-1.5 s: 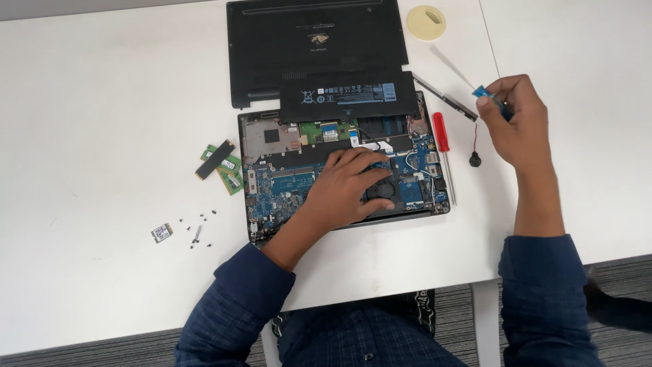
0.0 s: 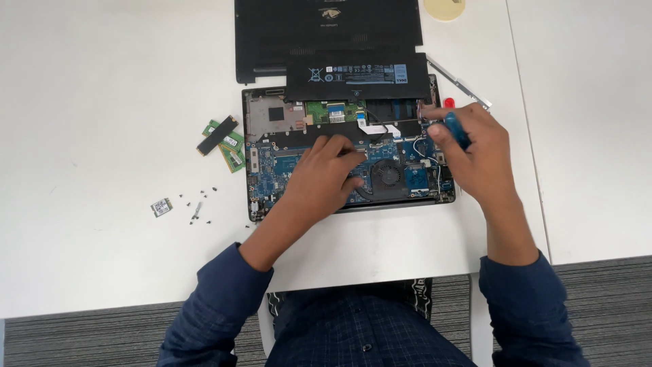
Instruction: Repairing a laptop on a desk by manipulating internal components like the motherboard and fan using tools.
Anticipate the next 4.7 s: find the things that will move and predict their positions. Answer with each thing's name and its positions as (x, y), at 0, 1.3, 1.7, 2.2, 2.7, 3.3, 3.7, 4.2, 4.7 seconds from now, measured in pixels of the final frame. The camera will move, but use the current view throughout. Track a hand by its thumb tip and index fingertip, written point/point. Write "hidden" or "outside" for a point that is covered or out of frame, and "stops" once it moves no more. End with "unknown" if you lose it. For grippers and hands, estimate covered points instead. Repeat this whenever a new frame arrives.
blue-handled screwdriver: (450, 123) (460, 160) (445, 138) (385, 171) (409, 167) (411, 167) (463, 160) (456, 183) (452, 178)
left hand: (358, 184)/(362, 162) (270, 183)/(242, 162) (282, 190)/(273, 165) (309, 193)/(311, 181) (320, 193)/(323, 180) (340, 200)/(340, 185) (326, 193)/(315, 142) (321, 237)/(311, 154) (321, 236)/(310, 156)
right hand: (433, 128)/(437, 123) (449, 157)/(459, 162) (437, 137)/(426, 119) (401, 166)/(398, 142) (414, 161)/(420, 148) (421, 167)/(431, 144) (449, 155)/(461, 137) (361, 229)/(369, 149) (362, 231)/(369, 149)

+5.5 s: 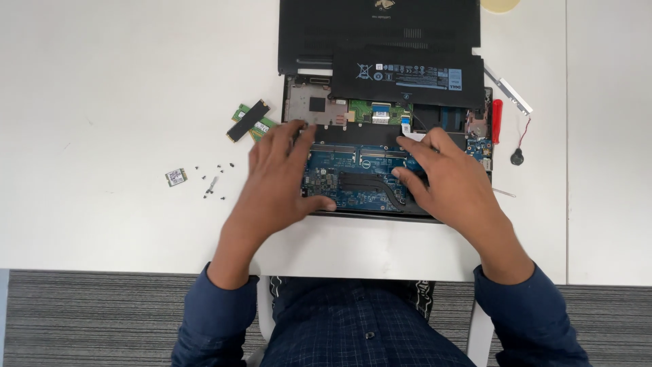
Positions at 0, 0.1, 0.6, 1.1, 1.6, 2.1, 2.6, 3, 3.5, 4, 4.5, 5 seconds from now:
blue-handled screwdriver: (495, 190) (490, 189) (441, 179) (438, 181) (438, 184) (429, 171) (425, 173) (420, 169) (423, 173) (425, 171) (426, 170) (422, 140)
left hand: (334, 216)/(314, 128) (318, 208)/(288, 125) (301, 236)/(286, 132) (302, 236)/(289, 134) (304, 237)/(292, 133) (312, 219)/(265, 153) (284, 187)/(241, 153) (283, 181)/(237, 148) (285, 181)/(239, 153) (287, 176)/(241, 146) (287, 179)/(240, 146) (330, 140)/(327, 113)
right hand: (392, 184)/(403, 140) (385, 179)/(392, 141) (347, 234)/(351, 141) (347, 234)/(354, 145) (347, 233)/(353, 143) (342, 207)/(348, 154) (348, 191)/(349, 177) (346, 188)/(350, 165) (348, 191)/(351, 167) (349, 186)/(352, 162) (351, 183)/(354, 162) (360, 168)/(352, 148)

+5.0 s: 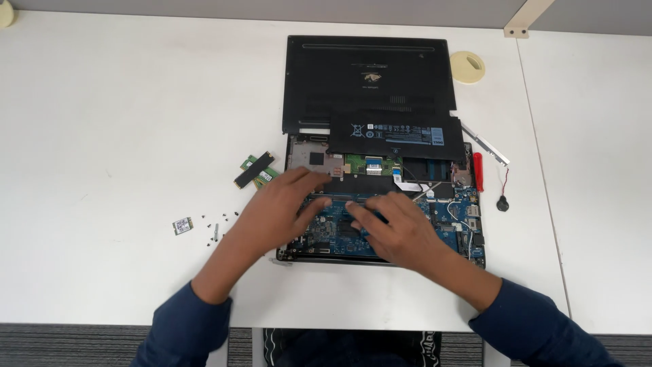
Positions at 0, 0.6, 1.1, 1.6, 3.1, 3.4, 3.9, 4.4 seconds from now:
blue-handled screwdriver: (416, 199) (420, 196) (421, 196) (422, 196) (424, 171) (415, 176) stops
left hand: (327, 201)/(325, 175) (328, 169)/(321, 167) (333, 180)/(325, 178) (332, 181)/(323, 179) (324, 236)/(328, 215) (209, 221)/(209, 212) (212, 224)/(216, 214) (257, 252)/(259, 243)
right hand: (358, 227)/(349, 208) (356, 227)/(356, 210) (356, 227)/(356, 210) (359, 226)/(355, 208) (441, 156)/(449, 135) (431, 156)/(442, 132) (427, 155)/(441, 130) (430, 154)/(446, 132)

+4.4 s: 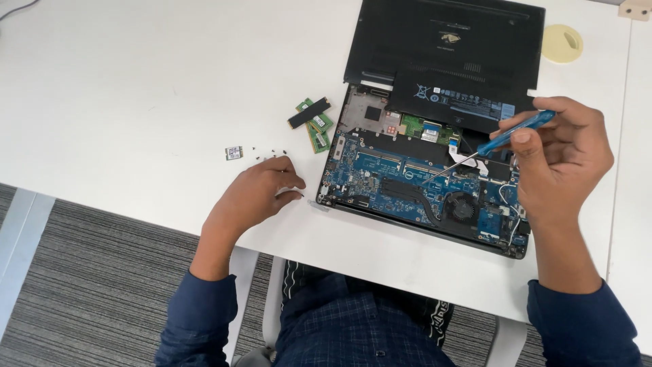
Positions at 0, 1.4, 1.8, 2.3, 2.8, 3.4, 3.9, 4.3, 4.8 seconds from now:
blue-handled screwdriver: (487, 148) (548, 143) (460, 200) (467, 204) (465, 201) (442, 212) (437, 214) (512, 196) (547, 208)
tiny black screw: (303, 196) (336, 193) (418, 187) (422, 189) (425, 187) hidden hidden hidden hidden
left hand: (298, 197)/(301, 189) (335, 189)/(334, 185) (421, 187)/(419, 155) (427, 191)/(427, 151) (426, 182)/(425, 148) (405, 223)/(412, 208) (408, 225)/(413, 210) (407, 225)/(416, 205) (407, 223)/(425, 207)
right hand: (515, 128)/(538, 109) (538, 144)/(555, 117) (435, 193)/(428, 174) (436, 203)/(427, 187) (435, 198)/(436, 185) (435, 221)/(429, 207) (436, 221)/(427, 207) (476, 191)/(474, 182) (579, 184)/(542, 193)

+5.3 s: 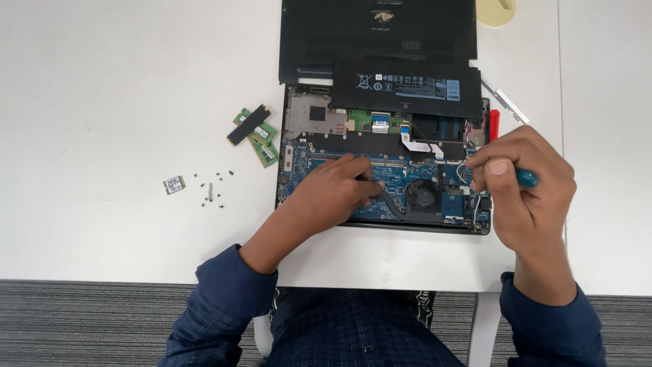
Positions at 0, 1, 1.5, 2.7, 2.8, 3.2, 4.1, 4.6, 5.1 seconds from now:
blue-handled screwdriver: (499, 176) (453, 172) (450, 163) (421, 173) (421, 173) (423, 171) (420, 173) stops
right hand: (495, 154)/(476, 167) (451, 174)/(453, 164) (460, 166)/(493, 138) (429, 177)/(444, 145) (431, 176)/(447, 143) (433, 174)/(449, 138) (429, 177)/(438, 146) (429, 176)/(440, 146) (421, 183)/(430, 150)

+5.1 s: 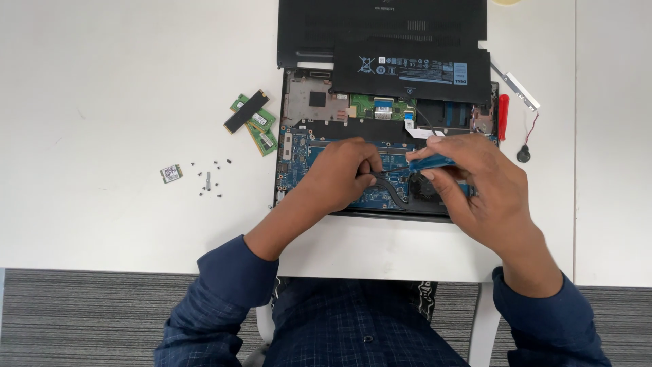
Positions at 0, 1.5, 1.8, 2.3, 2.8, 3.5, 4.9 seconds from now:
left hand: (371, 182)/(373, 173) (371, 181)/(379, 168) (371, 180)/(378, 167) (372, 180)/(379, 169) (399, 179)/(404, 168) (392, 175)/(400, 172) (390, 168)/(417, 152)
right hand: (425, 172)/(434, 138) (422, 170)/(433, 147) (404, 173)/(422, 146) (410, 180)/(444, 155) (400, 181)/(448, 158) (419, 177)/(410, 156) (424, 171)/(431, 147)

